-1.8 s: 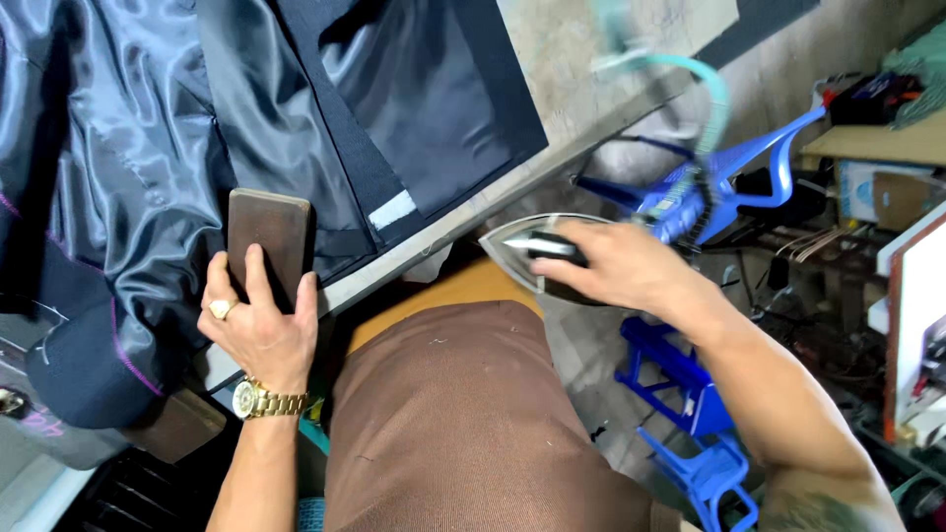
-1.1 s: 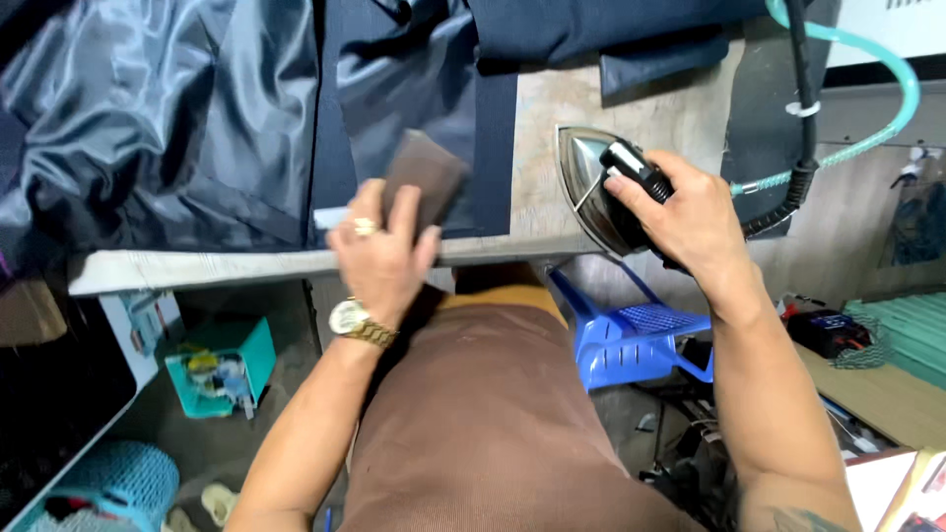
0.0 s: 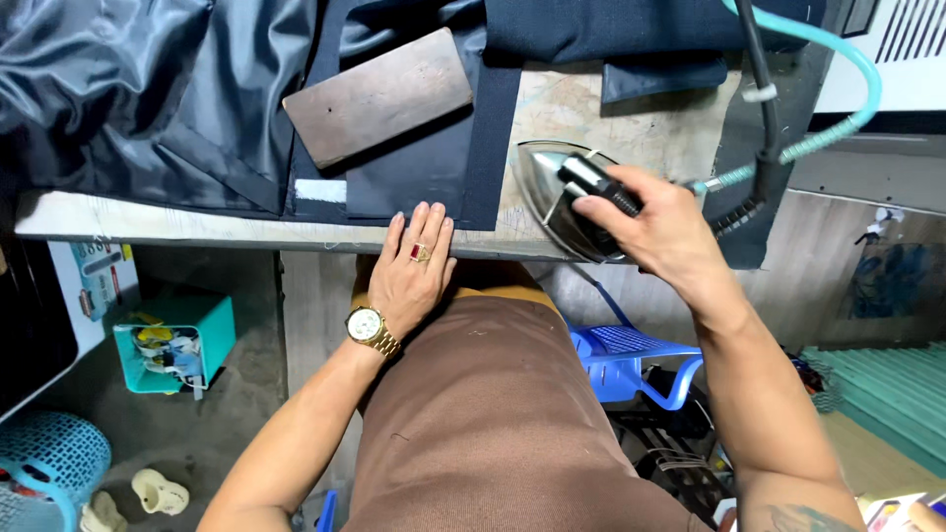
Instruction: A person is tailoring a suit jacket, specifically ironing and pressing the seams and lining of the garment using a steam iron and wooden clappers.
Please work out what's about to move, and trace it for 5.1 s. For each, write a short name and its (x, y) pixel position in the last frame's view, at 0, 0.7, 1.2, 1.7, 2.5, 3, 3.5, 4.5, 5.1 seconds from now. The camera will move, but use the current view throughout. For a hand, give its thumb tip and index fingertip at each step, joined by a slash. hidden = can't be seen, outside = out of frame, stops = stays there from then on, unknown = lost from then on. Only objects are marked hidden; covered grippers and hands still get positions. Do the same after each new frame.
steam iron: (584, 199) (444, 228) (558, 252) (619, 217) (481, 203) (633, 224) (682, 205) (626, 186) (506, 203)
brown wooden clapper: (377, 98) (377, 98) (408, 203) (395, 191) (354, 206) (423, 220) (341, 173) (372, 198) (389, 145)
left hand: (453, 254)/(453, 220) (365, 196)/(365, 169) (402, 230)/(428, 198) (403, 234)/(389, 198) (377, 241)/(352, 213) (431, 256)/(423, 227) (368, 211)/(343, 178) (387, 245)/(366, 211) (400, 190)/(383, 155)
right hand: (582, 205)/(589, 180) (434, 282)/(483, 250) (544, 308)/(580, 287) (620, 227)/(638, 218) (465, 239)/(509, 217) (622, 243)/(652, 230) (700, 216)/(730, 199) (604, 186)/(624, 170) (468, 260)/(509, 228)

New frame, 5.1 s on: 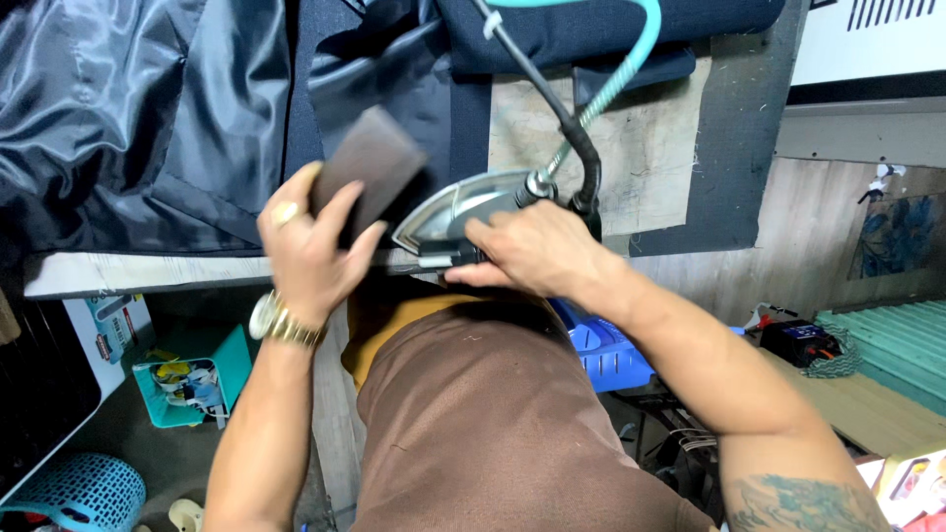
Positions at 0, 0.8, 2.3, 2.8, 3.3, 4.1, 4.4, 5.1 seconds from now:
steam iron: (476, 226) (679, 185) (647, 190) (647, 190) (541, 230) (393, 287) (364, 308) (543, 330)
brown wooden clapper: (364, 174) (461, 205) (187, 196) (187, 196) (187, 196) (187, 196) (180, 193) (421, 221)
left hand: (380, 217)/(358, 186) (449, 243)/(439, 211) (330, 262)/(341, 232) (339, 258)/(349, 236) (344, 262)/(360, 240) (298, 263)/(307, 230) (211, 247)/(180, 181) (384, 254)/(412, 225)
right hand: (452, 279)/(489, 241) (663, 185)/(686, 170) (394, 298)/(397, 289) (628, 208)/(657, 194) unknown

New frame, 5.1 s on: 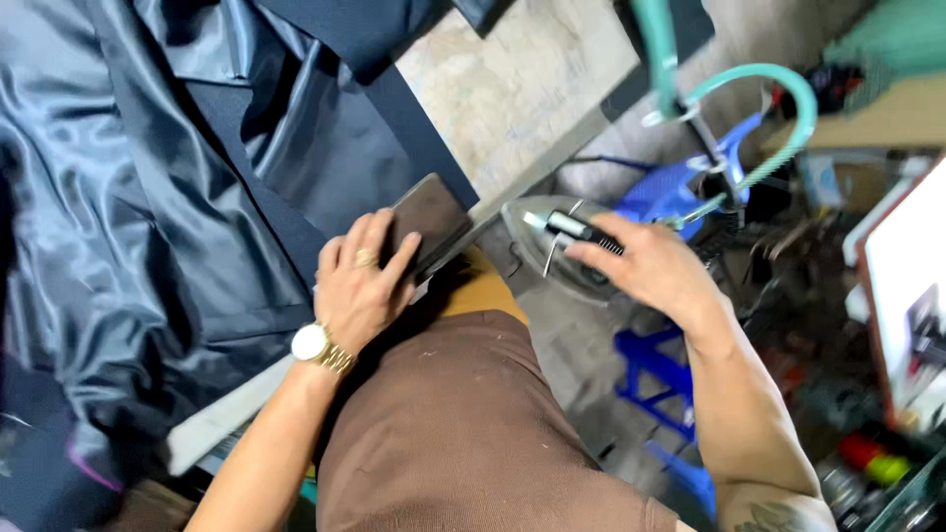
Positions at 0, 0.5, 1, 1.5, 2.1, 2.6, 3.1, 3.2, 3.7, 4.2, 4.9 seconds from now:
steam iron: (573, 247) (594, 33) (600, 24) (565, 44) stops
brown wooden clapper: (418, 229) (347, 244) (526, 164) (531, 138) stops
navy suit jacket with satin lining: (207, 185) (207, 185) (207, 185) (247, 248) (241, 254) (226, 256) stops
left hand: (408, 274)/(414, 237) (386, 262)/(356, 250) (525, 191)/(531, 167) (274, 297)/(272, 284) (281, 295)/(277, 285) (285, 310)/(268, 282) (258, 283)/(241, 259) (242, 285)/(225, 260) (261, 293)/(239, 269) stops
right hand: (570, 253)/(581, 230) (610, 41)/(619, 8) (668, 42)/outside (622, 31)/outside (355, 221)/(353, 166) (344, 325)/(334, 312) (347, 300)/(345, 292) (342, 293)/(341, 284) (305, 291)/(299, 259) (308, 290)/(300, 254) (366, 221)/(360, 205)

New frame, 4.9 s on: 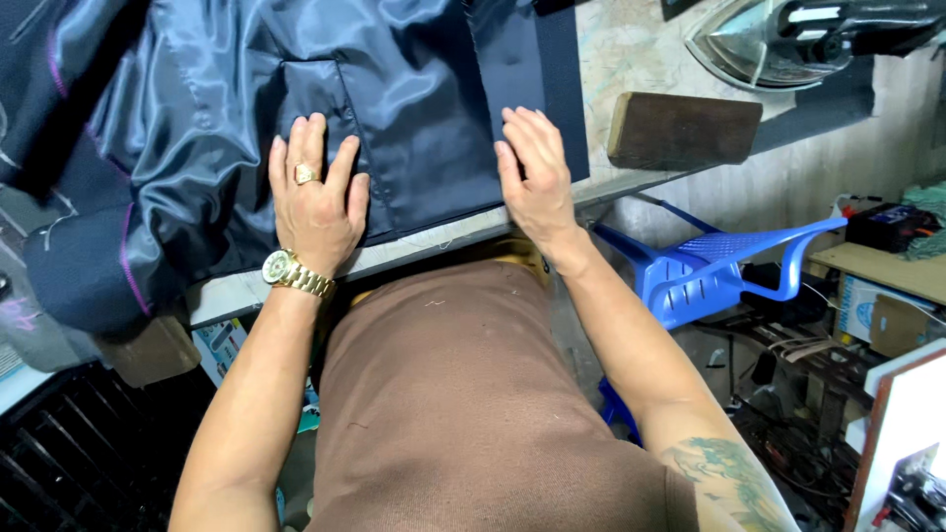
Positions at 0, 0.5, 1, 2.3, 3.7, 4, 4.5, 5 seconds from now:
navy suit jacket with satin lining: (333, 118) (329, 127) hidden (397, 93) stops
left hand: (364, 171)/(354, 138) (365, 239)/(351, 221) unknown
right hand: (497, 143)/(499, 125) (440, 157)/(446, 136) (404, 160)/(396, 142) (461, 168)/(461, 136) (584, 119)/(586, 93) (572, 151)/(566, 139) (505, 221)/(492, 203) (503, 230)/(497, 211)

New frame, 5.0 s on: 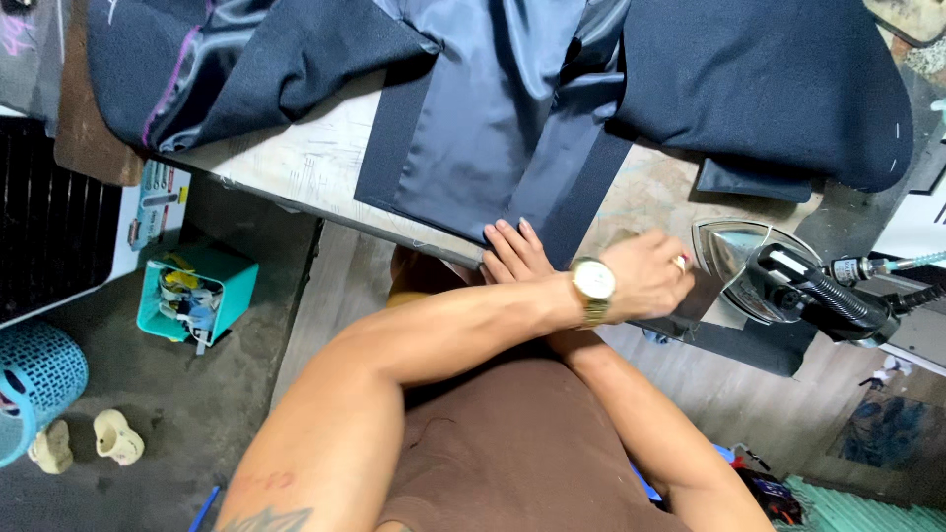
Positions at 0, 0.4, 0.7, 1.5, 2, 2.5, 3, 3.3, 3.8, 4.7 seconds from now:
steam iron: (780, 281) (780, 281) (780, 281) (780, 281) (769, 275) (759, 270) (741, 322) (523, 358) (410, 161) (345, 364)
brown wooden clapper: (665, 281) (491, 150) (475, 168) (484, 191) stops
dark wooden clapper: (89, 130) (89, 130) (89, 130) (89, 130) (89, 130) (77, 62) (11, 93) outside outside (408, 193)
left hand: (667, 283)/(675, 276) (491, 210)/(473, 157) (481, 220)/(460, 180) (388, 229)/(385, 204) (339, 211)/(347, 192) (67, 96)/(54, 60) (54, 141)/outside outside outside (380, 150)/(421, 190)
right hand: (477, 271)/(483, 253) (478, 264)/(478, 238) (478, 262)/(476, 239) (778, 285)/(821, 277) unknown

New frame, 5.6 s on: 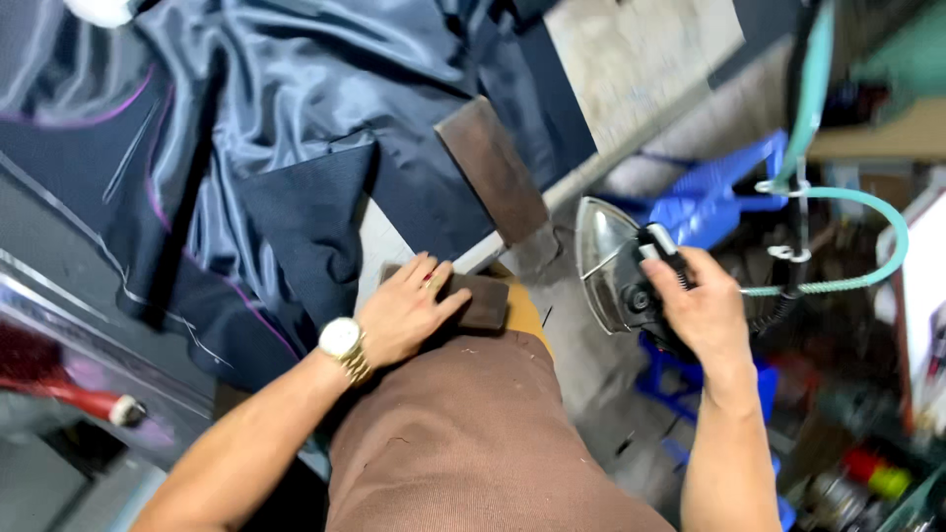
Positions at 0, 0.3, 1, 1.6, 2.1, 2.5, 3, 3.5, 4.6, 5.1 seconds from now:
steam iron: (639, 278) (655, 143) (671, 93) (496, 293) (423, 233) (465, 278) (547, 300) (703, 110) (696, 68) (696, 68)
brown wooden clapper: (492, 171) (492, 171) (492, 171) (492, 171) (492, 171) (492, 171) (492, 171) (492, 171) (492, 171) (526, 157)
dark wooden clapper: (451, 299) (419, 261) (485, 282) (336, 360) (305, 387) (356, 333) (431, 204) (471, 249) (367, 395) (132, 358)
left hand: (424, 324)/(469, 289) (443, 292)/(406, 270) (509, 303)/(480, 292) (366, 392)/(321, 373) (337, 420)/(291, 399) (383, 369)/(343, 343) (459, 225)/(425, 209) (501, 259)/(465, 255) (408, 394)/(382, 398) (182, 359)/(131, 376)
right hand: (650, 264)/(662, 261) (666, 127)/(677, 115) (668, 67)/(677, 73) (502, 265)/(507, 253) (408, 201)/(443, 213) (457, 272)/(486, 272) (539, 314)/(545, 290) (704, 83)/(708, 84) (585, 172)/(598, 147) (532, 204)/(543, 157)

